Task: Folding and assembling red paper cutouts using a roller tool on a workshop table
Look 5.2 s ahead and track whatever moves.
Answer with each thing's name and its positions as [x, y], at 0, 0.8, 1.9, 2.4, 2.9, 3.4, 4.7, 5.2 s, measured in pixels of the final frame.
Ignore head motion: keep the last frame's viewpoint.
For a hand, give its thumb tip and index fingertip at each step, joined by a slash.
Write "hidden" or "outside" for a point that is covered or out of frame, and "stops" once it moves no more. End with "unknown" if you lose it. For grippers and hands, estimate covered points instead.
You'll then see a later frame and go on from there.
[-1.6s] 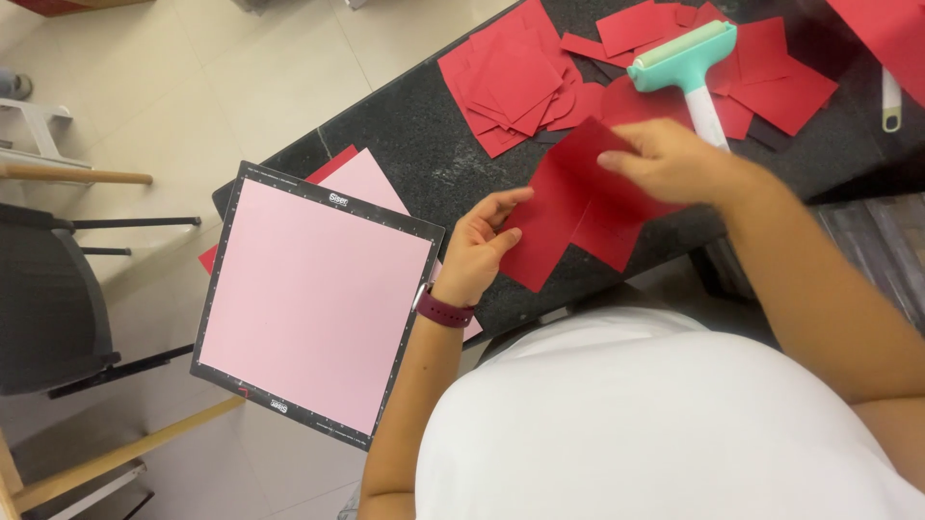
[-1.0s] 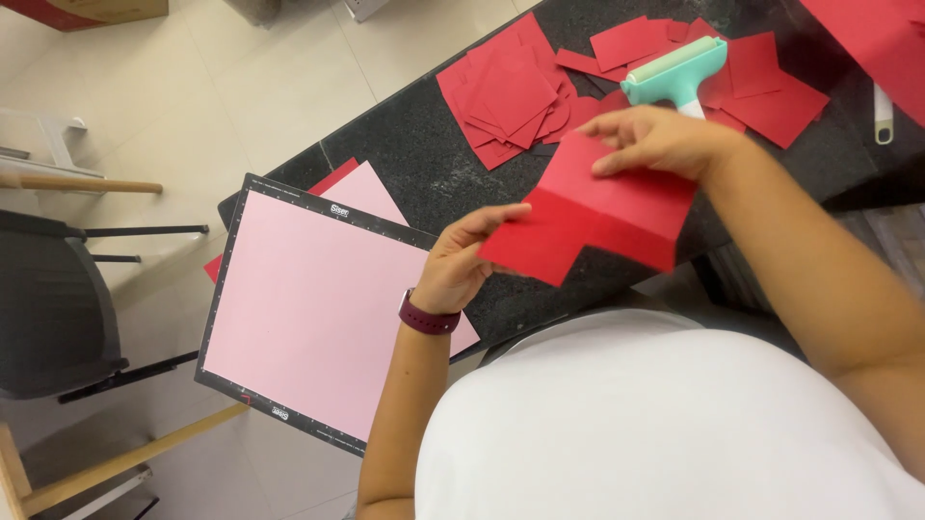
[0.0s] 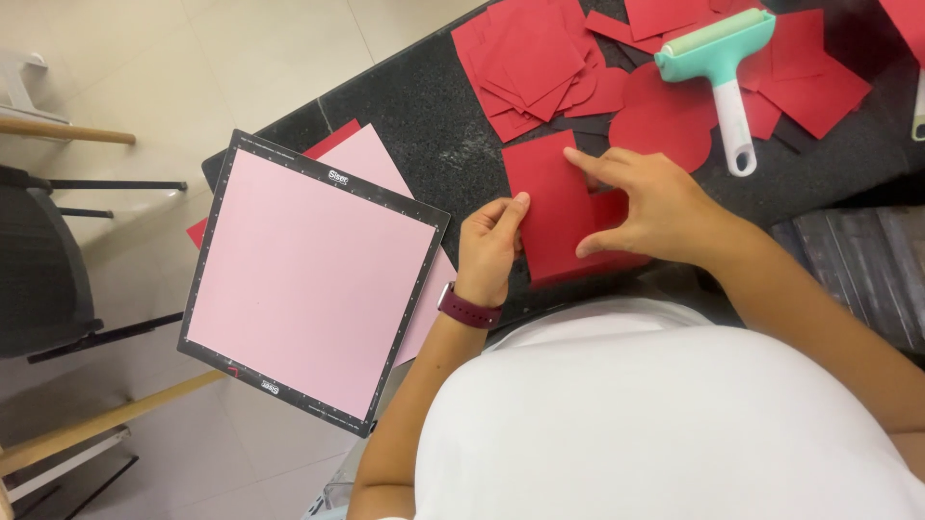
red paper cutout with slit: [567, 220] [578, 240] [579, 283] [571, 289] [560, 274] [496, 176] [495, 181] [492, 186]
teal roller with white handle: [723, 77] [723, 77] [723, 77] [723, 77] [723, 77] hidden [595, 206] [588, 208]
left hand: [524, 199]/[536, 211] [555, 242]/[558, 214] [556, 288]/[546, 250] [558, 287]/[553, 266] [554, 283]/[549, 277] [525, 225]/[531, 212] [529, 219]/[527, 212] [518, 220]/[509, 190]
right hand: [575, 259]/[570, 163] [550, 272]/[550, 187] [564, 304]/[569, 272] [582, 286]/[606, 294] [576, 279]/[585, 290] [561, 194]/[561, 176] [612, 238]/[589, 208] [609, 237]/[579, 198]

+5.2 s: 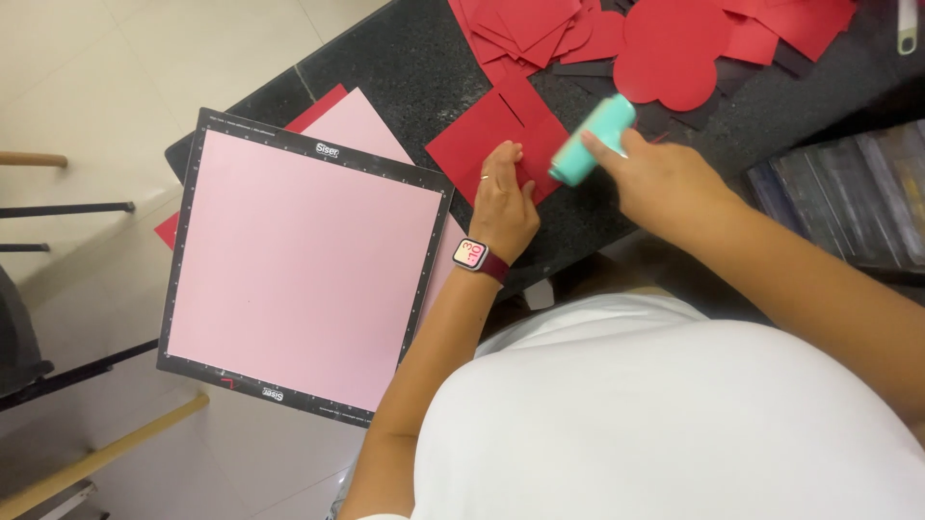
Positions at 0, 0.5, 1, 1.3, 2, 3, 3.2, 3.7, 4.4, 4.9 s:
red paper cutout with slit: [499, 146] [508, 143] [512, 141] [512, 145] [540, 66] [536, 115] [529, 123] [530, 133] stops
teal roller with white handle: [611, 150] [642, 180] [775, 4] outside stops
left hand: [528, 180]/[518, 147] [527, 184]/[514, 139] [553, 191]/[514, 131] [554, 195]/[520, 131] [538, 152]/[510, 133] [533, 170]/[510, 145] [536, 173]/[511, 151] [513, 162]/[502, 172] [511, 165]/[497, 174] [506, 161]/[523, 161]
right hand: [632, 180]/[596, 144] [653, 204]/[622, 171] [761, 38]/outside [709, 71]/[691, 43] [580, 123]/[580, 121] [573, 157]/[560, 127] [552, 164]/[545, 135] [541, 153]/[543, 146] [535, 148]/[540, 145] [535, 154]/[540, 119]

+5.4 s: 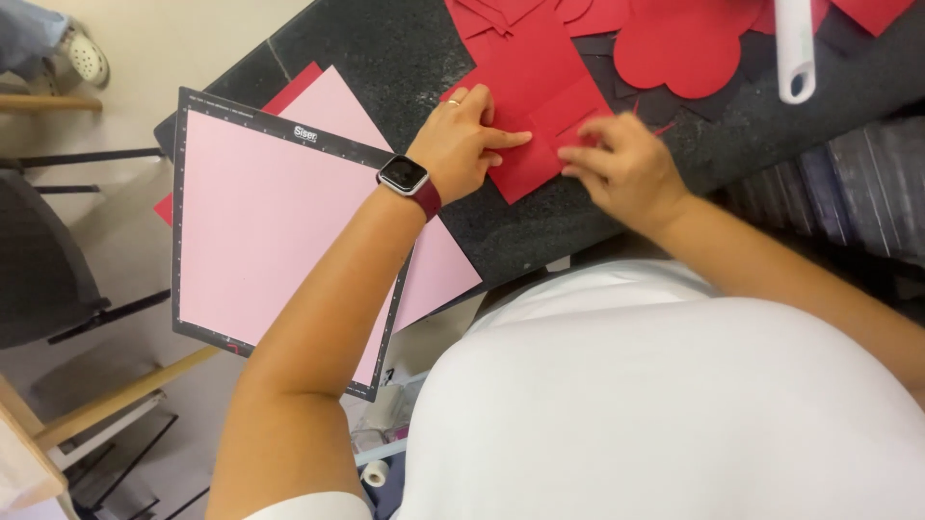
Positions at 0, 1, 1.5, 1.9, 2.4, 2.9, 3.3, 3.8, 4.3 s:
red paper cutout with slit: [532, 113] [494, 112] [495, 111] [496, 110] [495, 107] [494, 109] [494, 110] [494, 113] [509, 118]
left hand: [496, 148]/[528, 134] [498, 158]/[506, 165] [516, 157]/[518, 154] [534, 185]/[522, 148] [538, 174]/[524, 150] [533, 171]/[521, 149] [533, 175]/[520, 147] [532, 178]/[511, 121] [548, 203]/[500, 103]
right hand: [562, 164]/[563, 153] [540, 157]/[565, 129] [546, 170]/[572, 165] [552, 179]/[566, 172] [560, 145]/[572, 154] [561, 109]/[580, 120] [550, 149]/[576, 163] [547, 192]/[564, 194] [555, 110]/[558, 83]

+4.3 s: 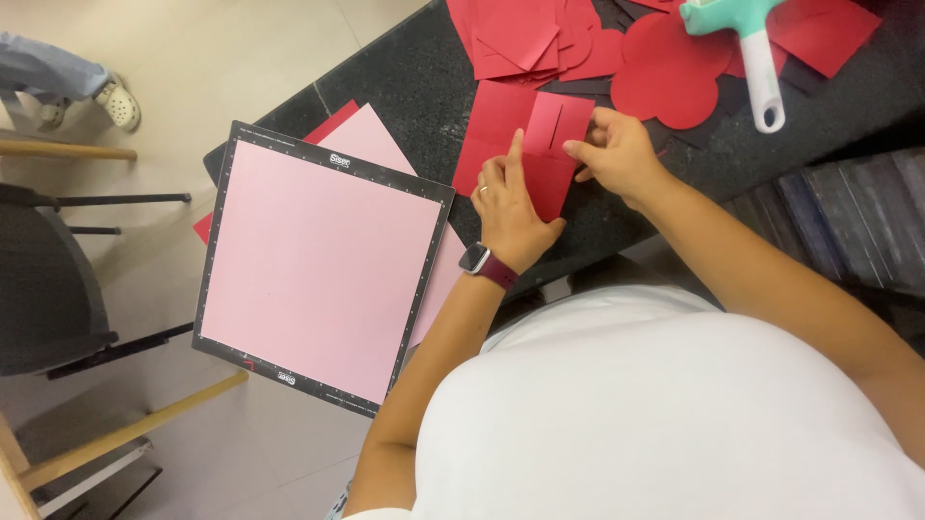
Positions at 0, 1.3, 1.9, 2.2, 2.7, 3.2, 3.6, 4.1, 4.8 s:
red paper cutout with slit: [523, 149] [557, 164] [546, 178] [550, 202] [517, 158] [541, 185] [538, 201] [544, 200] [566, 179]
left hand: [559, 223]/[517, 134] [521, 213]/[527, 142] [523, 205]/[511, 144] [532, 198]/[526, 163] [429, 156]/[440, 143] [412, 158]/[450, 145] [494, 159]/[508, 160] [491, 162]/[504, 162] [524, 161]/[490, 97]
right hand: [563, 143]/[565, 122] [575, 148]/[550, 117] [551, 163]/[548, 145] [544, 176]/[543, 155] [567, 139]/[554, 116] [570, 137]/[555, 122] [558, 158]/[539, 120] [554, 153]/[542, 106] [558, 141]/[542, 99]

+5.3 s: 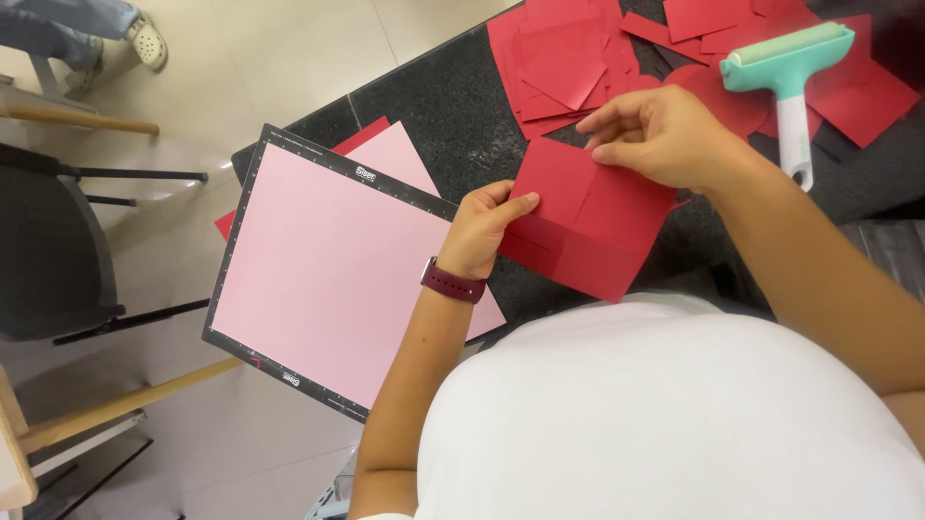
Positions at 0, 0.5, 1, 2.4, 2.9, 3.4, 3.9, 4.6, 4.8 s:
red paper cutout with slit: [585, 220] [567, 195] [550, 191] [581, 212] [576, 223] [577, 204] stops
left hand: [536, 195]/[536, 205] [532, 185]/[531, 185] [520, 177]/[527, 186] [524, 194]/[538, 188] [519, 199]/[534, 180] [527, 187]/[533, 165] [540, 188]/[540, 178] [539, 185]/[547, 176] [539, 179]/[551, 175]
right hand: [594, 155]/[580, 132] [571, 169]/[562, 128] [562, 169]/[558, 148] [574, 228]/[576, 139] [608, 193]/[601, 132] [585, 179]/[589, 151] [579, 183]/[581, 158] [586, 180]/[584, 149] [586, 190]/[587, 151]

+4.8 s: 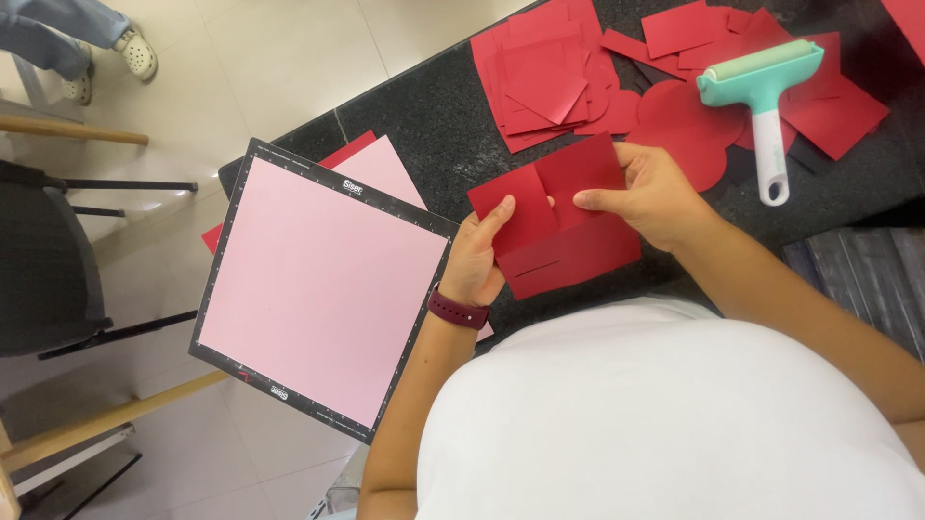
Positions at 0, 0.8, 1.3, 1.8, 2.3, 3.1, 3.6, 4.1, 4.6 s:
red paper cutout with slit: [556, 218] [557, 226] [554, 233] [554, 223] [554, 226] [554, 185] [519, 172] [531, 141] [537, 148]
left hand: [519, 192]/[531, 188] [522, 198]/[517, 192] [535, 189]/[537, 185] [521, 194]/[510, 178] [520, 192]/[511, 177] [513, 160]/[521, 164] [483, 158]/[477, 149] [525, 157]/[506, 130] [545, 184]/[527, 139]
right hand: [566, 202]/[567, 164] [564, 206]/[565, 172] [563, 202]/[558, 171] [563, 200]/[562, 167] [562, 195]/[561, 162] [580, 115]/[570, 119] [615, 131]/[585, 134] [586, 148]/[591, 142] [608, 146]/[586, 102]

